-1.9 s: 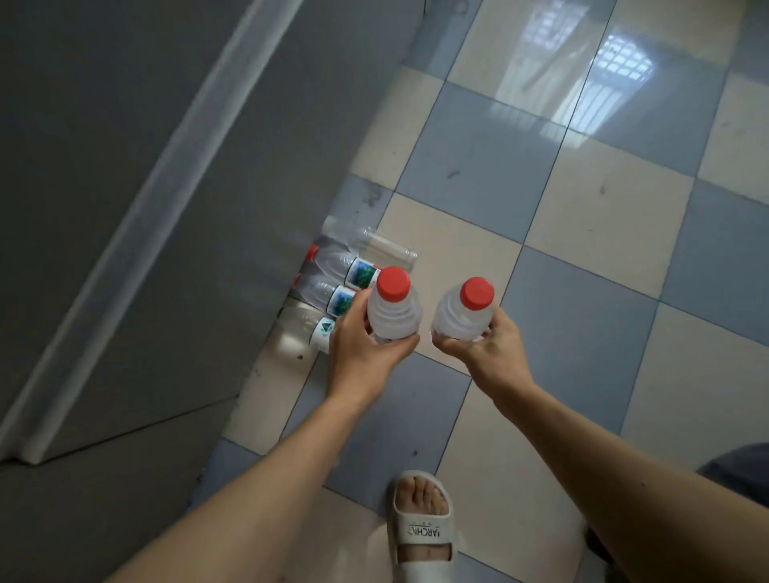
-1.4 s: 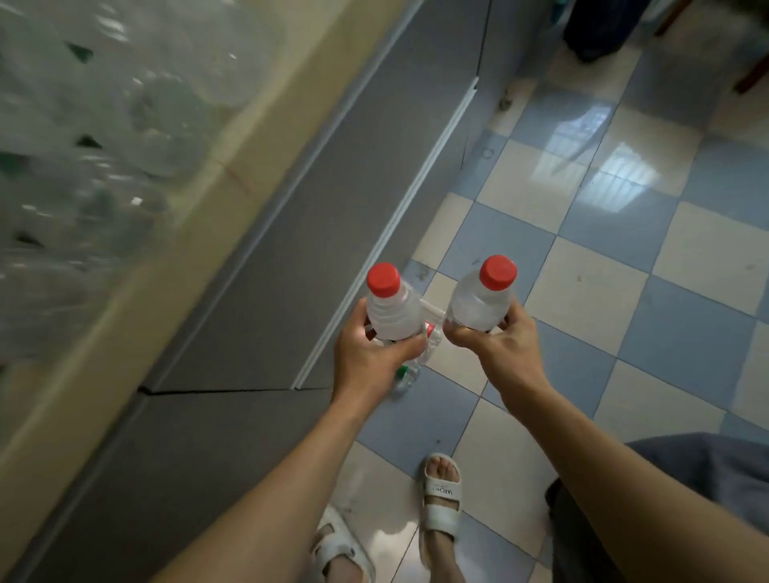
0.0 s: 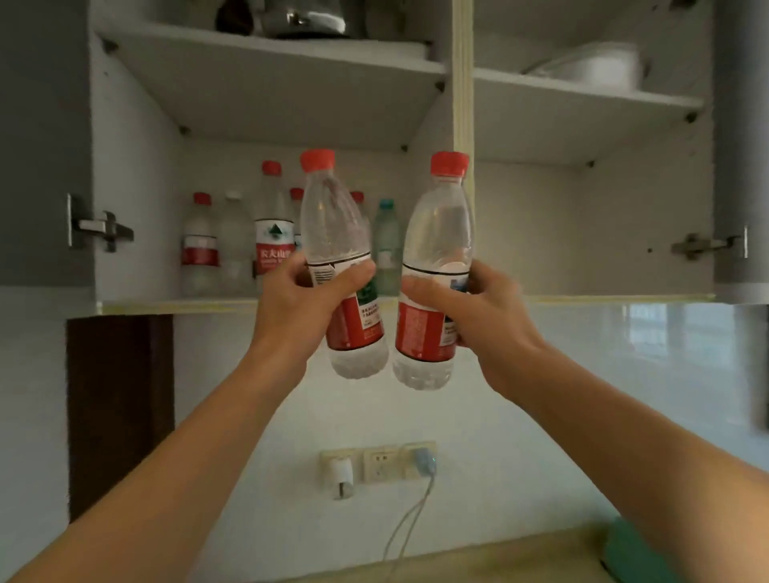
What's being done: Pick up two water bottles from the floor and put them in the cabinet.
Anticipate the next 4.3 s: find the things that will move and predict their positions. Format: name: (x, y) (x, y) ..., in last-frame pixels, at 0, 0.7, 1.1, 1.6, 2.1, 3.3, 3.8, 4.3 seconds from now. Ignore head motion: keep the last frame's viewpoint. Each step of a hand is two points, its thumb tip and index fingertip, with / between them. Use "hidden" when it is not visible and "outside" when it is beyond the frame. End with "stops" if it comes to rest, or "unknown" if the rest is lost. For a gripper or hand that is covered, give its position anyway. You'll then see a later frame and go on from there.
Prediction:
red-capped water bottle with red and white label: (342, 267) (325, 222) (332, 228) (327, 228) (327, 228) hidden hidden hidden
red-capped water bottle with red and white label: (434, 274) (384, 226) (384, 231) (379, 231) (379, 231) hidden hidden hidden
left hand: (368, 266)/(348, 256) (340, 214)/(327, 217) (345, 219)/(331, 224) (337, 206)/(325, 211) (522, 403)/(527, 449) outside outside outside
right hand: (406, 285)/(423, 267) (361, 219)/(379, 216) (365, 225)/(375, 226) (387, 229)/(407, 216) (584, 415)/(580, 442) outside outside outside

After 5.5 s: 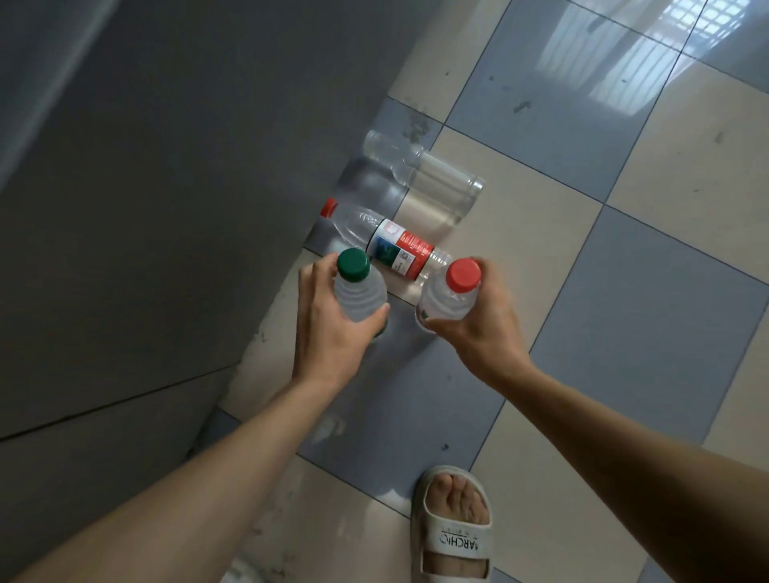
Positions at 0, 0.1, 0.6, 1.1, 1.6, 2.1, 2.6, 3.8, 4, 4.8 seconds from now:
green-capped water bottle with green label: (359, 292) (364, 297) (361, 320) (355, 321) hidden hidden hidden hidden hidden hidden
red-capped water bottle with landscape label: (447, 296) (449, 299) (449, 318) (453, 326) hidden hidden hidden hidden hidden hidden
left hand: (386, 312)/(347, 263) (387, 316)/(348, 270) (394, 340)/(351, 299) (390, 339)/(354, 310) (490, 263)/(337, 164) unknown
right hand: (423, 315)/(455, 267) (423, 317)/(453, 270) (424, 337)/(451, 288) (421, 347)/(446, 296) (589, 332)/(766, 72) unknown

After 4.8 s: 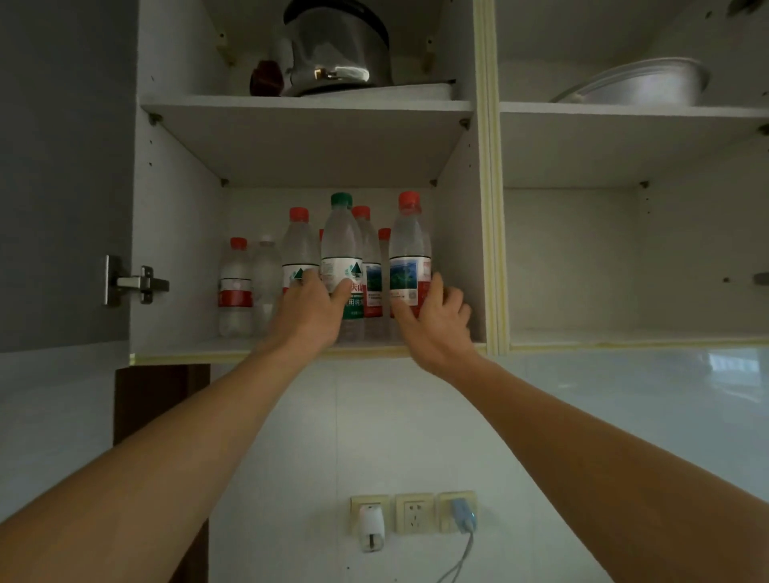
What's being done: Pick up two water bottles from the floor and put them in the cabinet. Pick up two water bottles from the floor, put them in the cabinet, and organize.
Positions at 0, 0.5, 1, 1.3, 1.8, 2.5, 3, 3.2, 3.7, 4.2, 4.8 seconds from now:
left hand: (347, 276)/(318, 277) (548, 489)/(560, 529) outside unknown
right hand: (396, 295)/(430, 272) (653, 539)/(647, 575) outside unknown

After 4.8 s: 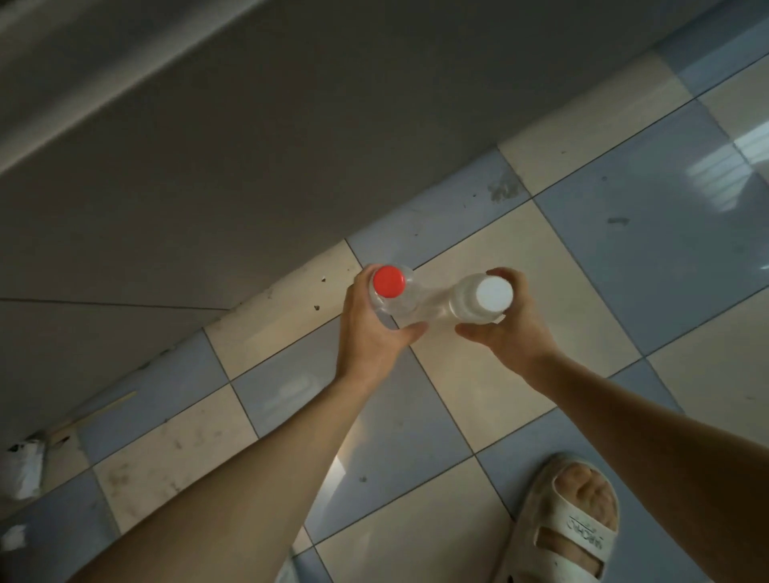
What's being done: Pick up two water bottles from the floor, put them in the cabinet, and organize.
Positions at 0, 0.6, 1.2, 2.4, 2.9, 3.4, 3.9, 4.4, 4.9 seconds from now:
red-capped water bottle with landscape label: (394, 295) (381, 309) hidden hidden hidden hidden hidden hidden hidden
clear unlabeled bottle with white cap: (476, 301) (508, 301) hidden hidden hidden hidden hidden hidden hidden
left hand: (432, 326)/(391, 269) (435, 343)/(378, 287) unknown
right hand: (459, 331)/(488, 277) (476, 346)/(505, 270) unknown

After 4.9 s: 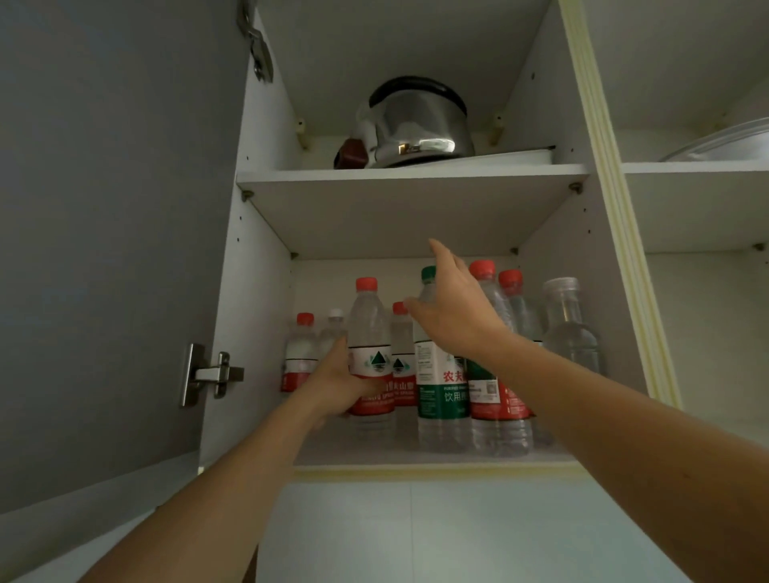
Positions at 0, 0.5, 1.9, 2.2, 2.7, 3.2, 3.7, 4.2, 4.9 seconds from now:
green-capped water bottle with green label: (440, 361) (422, 358) (359, 364) (344, 364) (324, 366) (327, 353) stops
red-capped water bottle with landscape label: (495, 361) (495, 361) (495, 361) (495, 361) (495, 361) (495, 361) (495, 361) (488, 359) (374, 360)
clear unlabeled bottle with white cap: (572, 349) (572, 349) (572, 349) (572, 349) (572, 349) (572, 349) (569, 353) (567, 358) (460, 368)
red-capped water bottle with green mountain logo: (370, 358) (312, 354) (290, 363) (287, 362) (281, 365) (281, 370) (280, 358) stops
left hand: (390, 386)/(373, 337) (339, 379)/(306, 322) (299, 394)/(305, 307) (294, 392)/(300, 294) (282, 381)/(296, 295) (303, 364)/(301, 294) (497, 323)/(461, 276) (523, 359)/(465, 271) (411, 369)/(364, 279)
right hand: (406, 300)/(432, 234) (392, 306)/(414, 274) (331, 387)/(378, 351) (317, 396)/(344, 369) (298, 395)/(318, 366) (344, 371)/(350, 342) (525, 332)/(533, 294) (544, 380)/(597, 319) (432, 387)/(476, 318)

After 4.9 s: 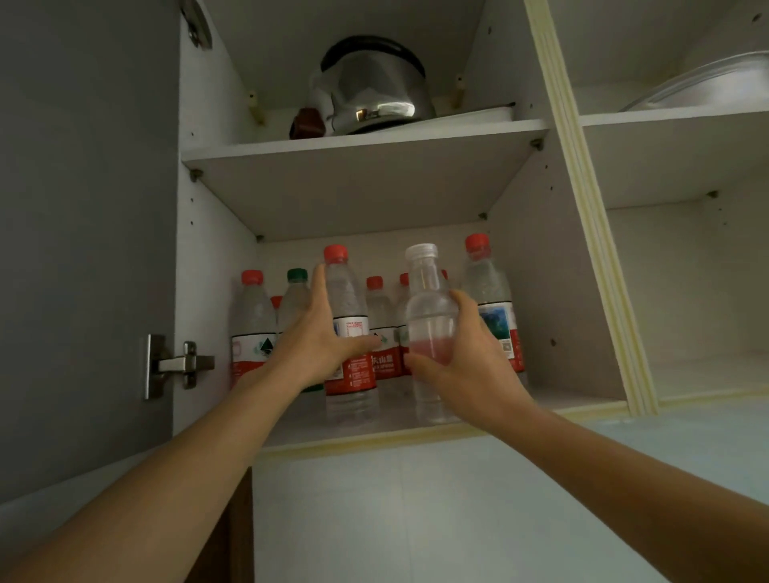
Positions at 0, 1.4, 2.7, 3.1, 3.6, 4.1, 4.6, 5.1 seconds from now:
red-capped water bottle with red and white label: hidden hidden hidden hidden hidden (541, 283) (541, 283) (513, 327)
red-capped water bottle with landscape label: (493, 319) (493, 319) (486, 320) (491, 320) (492, 321) (493, 321) (488, 322) (444, 326)
clear unlabeled bottle with white cap: (433, 334) (379, 343) (391, 352) stops
left hand: (384, 341)/(329, 254) (357, 372)/(329, 290) (416, 341)/(383, 264) (451, 326)/(428, 249) (449, 327)/(433, 264) (447, 329)/(423, 268) (485, 278)/(433, 245) (465, 325)/(420, 254)
right hand: (406, 355)/(444, 284) (377, 369)/(390, 320) (476, 348)/(504, 293) (479, 343)/(504, 306) (480, 343)/(505, 309) (481, 344)/(505, 308) (478, 352)/(487, 313) (493, 339)/(504, 310)

